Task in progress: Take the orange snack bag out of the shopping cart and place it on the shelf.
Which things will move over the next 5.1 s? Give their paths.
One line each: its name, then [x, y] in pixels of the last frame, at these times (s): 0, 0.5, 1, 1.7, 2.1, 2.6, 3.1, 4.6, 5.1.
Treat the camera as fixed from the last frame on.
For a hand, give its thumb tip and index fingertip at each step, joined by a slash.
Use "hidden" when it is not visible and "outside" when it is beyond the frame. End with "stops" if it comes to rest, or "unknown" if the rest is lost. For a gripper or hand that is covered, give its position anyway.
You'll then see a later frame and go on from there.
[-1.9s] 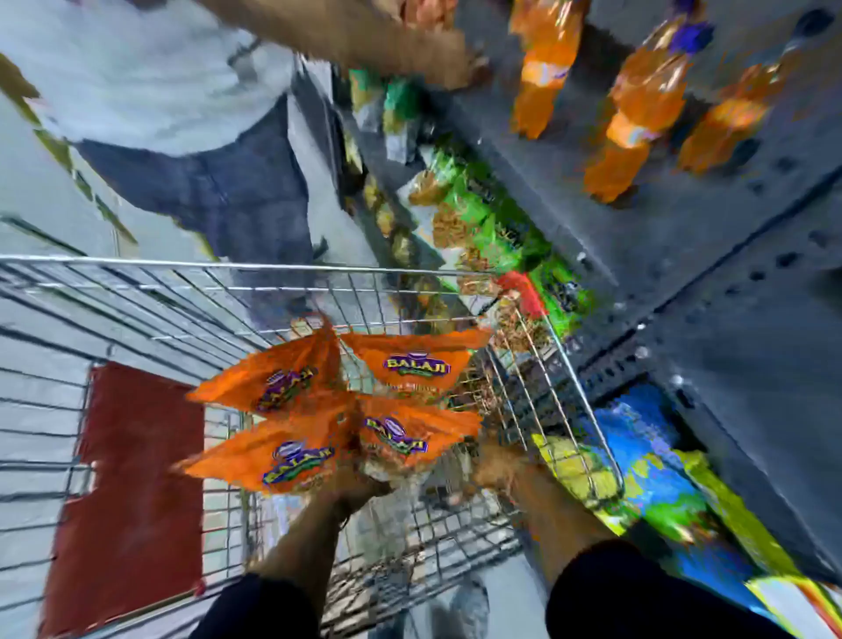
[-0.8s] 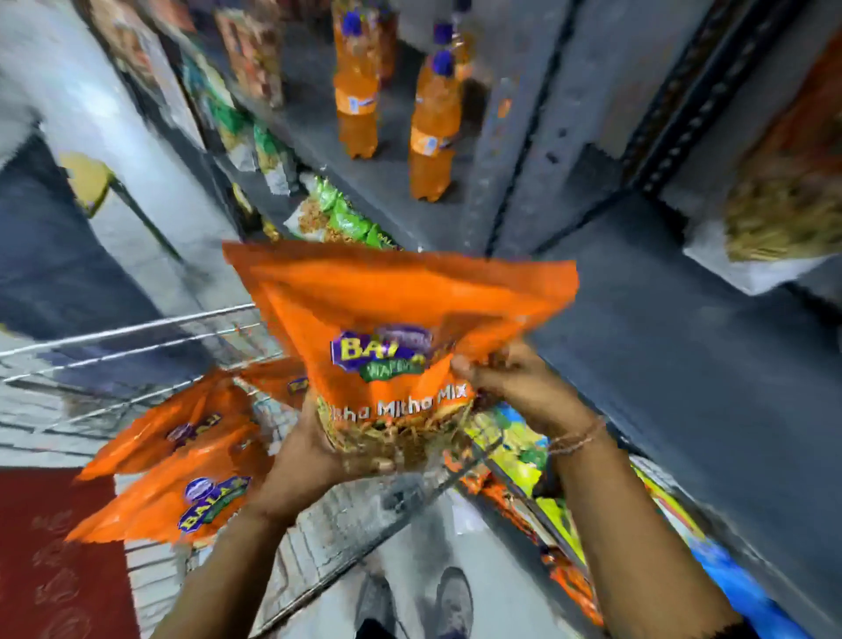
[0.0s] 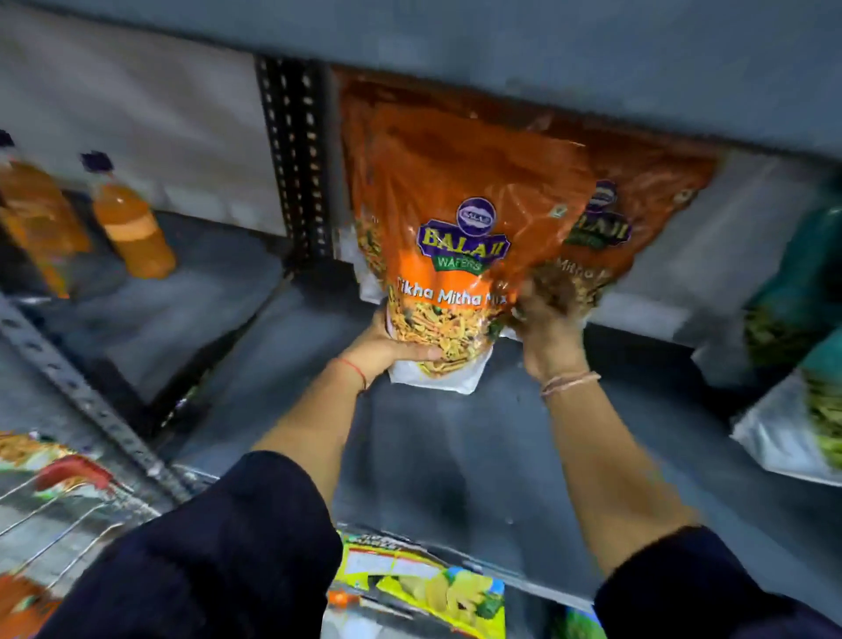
orange Balaji snack bag: [463, 250] [477, 243] [387, 285] [387, 285] [387, 285] [387, 285] [387, 285] hidden hidden
orange Balaji snack bag: outside outside outside [38, 588] outside [552, 370] [630, 281] hidden hidden
left hand: [441, 365]/[419, 308] [446, 344]/[416, 310] [163, 580]/[115, 577] outside outside [537, 503]/[469, 398] [590, 384]/[545, 328] unknown
right hand: [510, 290]/[523, 268] [456, 360]/[496, 322] [129, 628]/[162, 512] [103, 634]/[111, 583] outside/[62, 561] [522, 523]/[561, 417] [584, 400]/[616, 343] outside outside

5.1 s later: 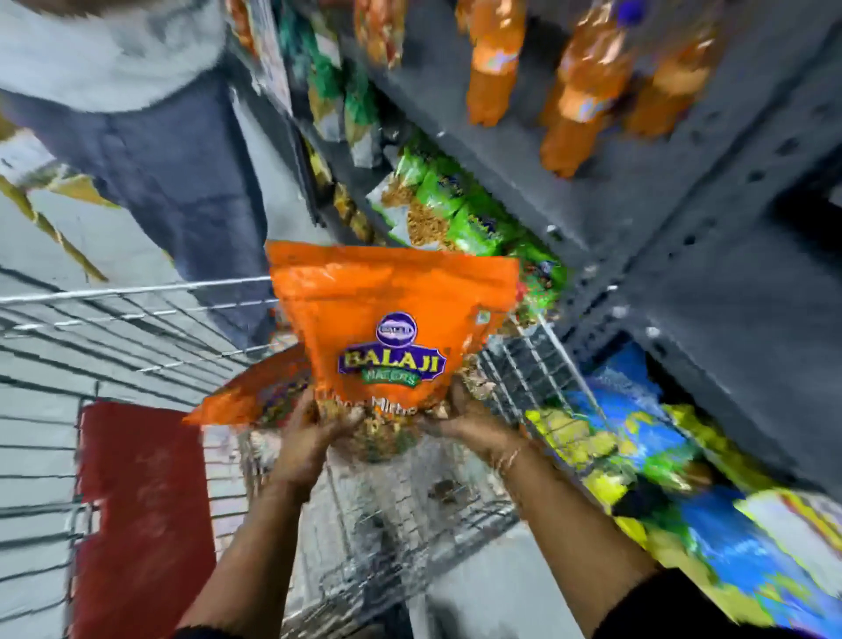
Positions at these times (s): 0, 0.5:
orange Balaji snack bag: [391, 349] outside
left hand: [359, 418]/[351, 391] outside
right hand: [412, 417]/[430, 359] outside

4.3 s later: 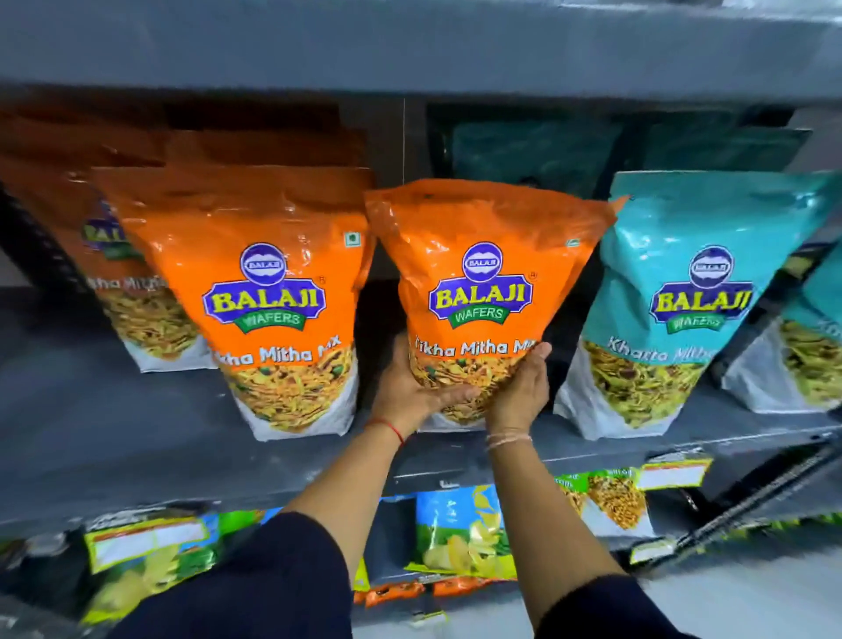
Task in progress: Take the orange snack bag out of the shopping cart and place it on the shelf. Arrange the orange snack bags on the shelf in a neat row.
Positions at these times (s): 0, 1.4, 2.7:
orange Balaji snack bag: hidden [87, 248] [37, 233]
orange Balaji snack bag: [480, 300] [411, 347] [411, 347]
left hand: [478, 392]/[429, 331] [69, 323]/[106, 337] [186, 399]/[223, 384]
right hand: [540, 345]/[508, 337] [165, 318]/[190, 319] [326, 396]/[337, 388]

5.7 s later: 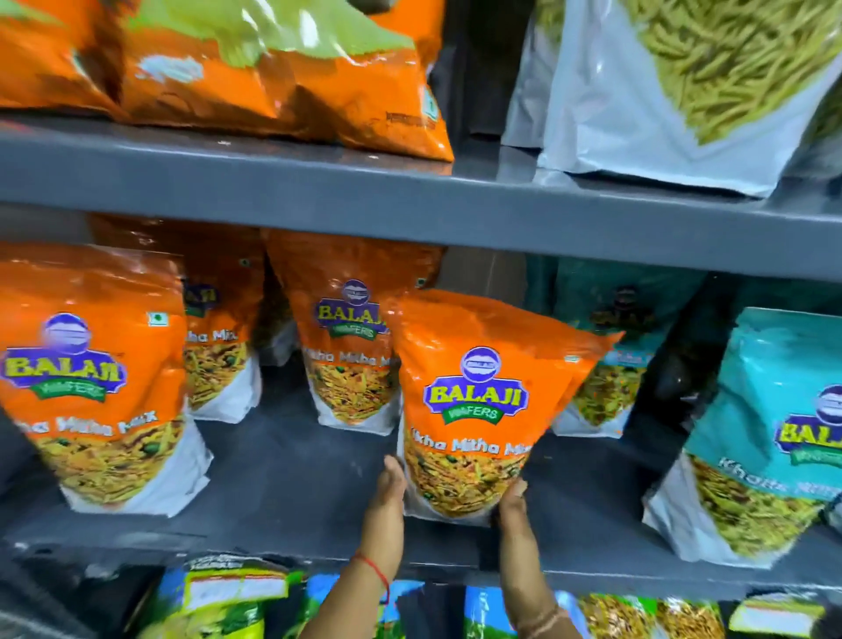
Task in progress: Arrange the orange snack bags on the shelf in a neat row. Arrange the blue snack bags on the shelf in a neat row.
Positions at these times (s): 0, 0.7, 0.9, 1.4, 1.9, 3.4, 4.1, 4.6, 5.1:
orange Balaji snack bag: [474, 402] [278, 412] [277, 406] [284, 402] [286, 404] [327, 416] stops
teal-blue Balaji snack bag: [776, 441] [776, 441] [776, 441] [776, 441] [776, 441] [607, 402] [601, 406] [578, 399] [503, 396]
left hand: [399, 453]/[411, 453] [246, 385]/[248, 373] [238, 376]/[228, 374] [237, 383]/[240, 373] [238, 399]/[243, 394] [583, 518]/[567, 473] [558, 385]/[573, 383] [539, 380]/[553, 380] [803, 516]/[784, 492]
right hand: [517, 480]/[503, 447] [416, 371]/[409, 367] [424, 338]/[414, 351] [416, 360]/[396, 368] [399, 399]/[394, 412] [630, 530]/[648, 465] [730, 391]/[749, 394] [733, 397]/[755, 393] outside

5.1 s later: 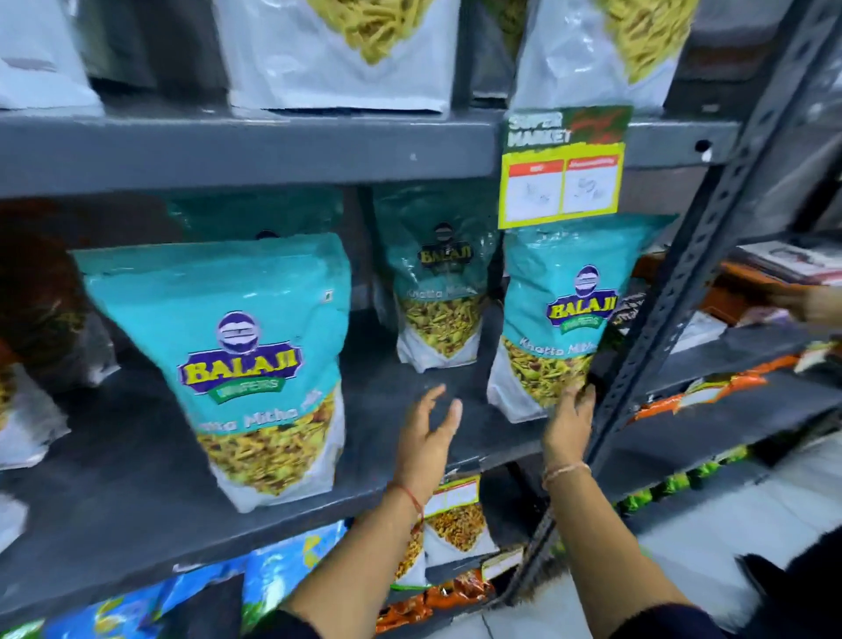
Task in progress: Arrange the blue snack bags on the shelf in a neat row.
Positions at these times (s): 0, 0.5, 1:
teal-blue Balaji snack bag: [568, 314] [560, 317] [528, 326]
left hand: [457, 405]/[452, 388] [520, 396]/[489, 378] [455, 362]/[442, 338]
right hand: [574, 378]/[590, 381] [588, 369]/[565, 362] [588, 342]/[582, 335]

